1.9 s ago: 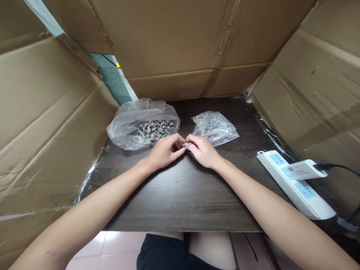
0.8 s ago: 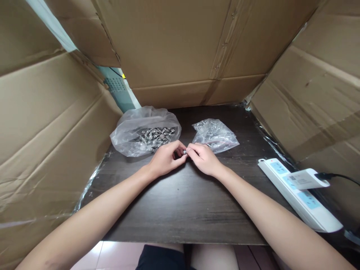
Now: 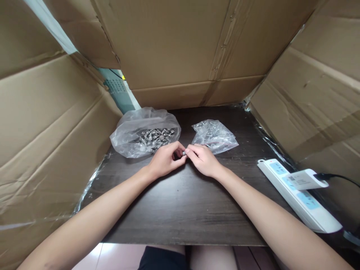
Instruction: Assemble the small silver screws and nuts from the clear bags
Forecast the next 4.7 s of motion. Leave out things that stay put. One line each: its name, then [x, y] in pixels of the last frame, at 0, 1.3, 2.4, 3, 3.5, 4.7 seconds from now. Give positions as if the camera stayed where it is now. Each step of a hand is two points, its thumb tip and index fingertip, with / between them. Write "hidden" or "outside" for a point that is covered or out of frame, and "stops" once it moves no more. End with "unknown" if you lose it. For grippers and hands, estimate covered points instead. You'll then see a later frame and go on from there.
left hand: [185, 157]/[185, 154] [185, 157]/[185, 153] [185, 155]/[184, 152] [184, 150]/[182, 157] [185, 156]/[185, 150] [184, 150]/[183, 155]

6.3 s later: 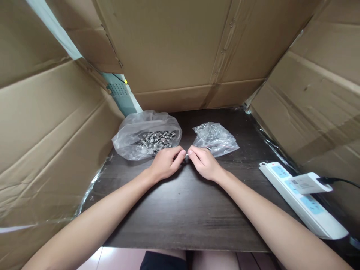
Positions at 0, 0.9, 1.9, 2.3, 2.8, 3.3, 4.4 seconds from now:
small clear bag of hardware: [215, 138] [215, 138] [215, 138] [215, 138] [212, 134] [210, 134] [207, 134]
left hand: [185, 153]/[183, 159] [186, 154]/[183, 160] [178, 152]/[179, 156] [152, 135]/[153, 134] [149, 136]/[148, 136] [161, 138]/[161, 138] [189, 163]/[190, 163]
right hand: [188, 151]/[193, 160] [188, 151]/[193, 160] [191, 152]/[193, 161] [212, 148]/[209, 151] [208, 142]/[207, 143] [207, 140]/[206, 139] [209, 138]/[208, 138]

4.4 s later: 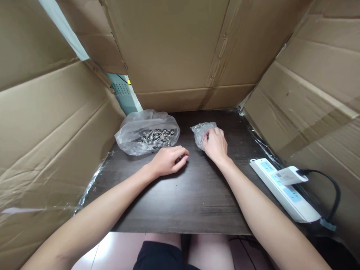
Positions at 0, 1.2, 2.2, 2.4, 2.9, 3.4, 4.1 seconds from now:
small clear bag of hardware: [203, 132] [211, 135] [205, 133] [205, 132] [204, 132] [209, 135] [209, 134]
left hand: [187, 158]/[187, 158] [184, 147]/[185, 155] [183, 148]/[184, 152] [184, 149]/[184, 153] stops
right hand: [206, 136]/[204, 136] [187, 148]/[185, 153] [204, 139]/[201, 137] [199, 138]/[198, 130] [201, 137]/[202, 135] [215, 142]/[222, 136] [215, 136]/[216, 134]

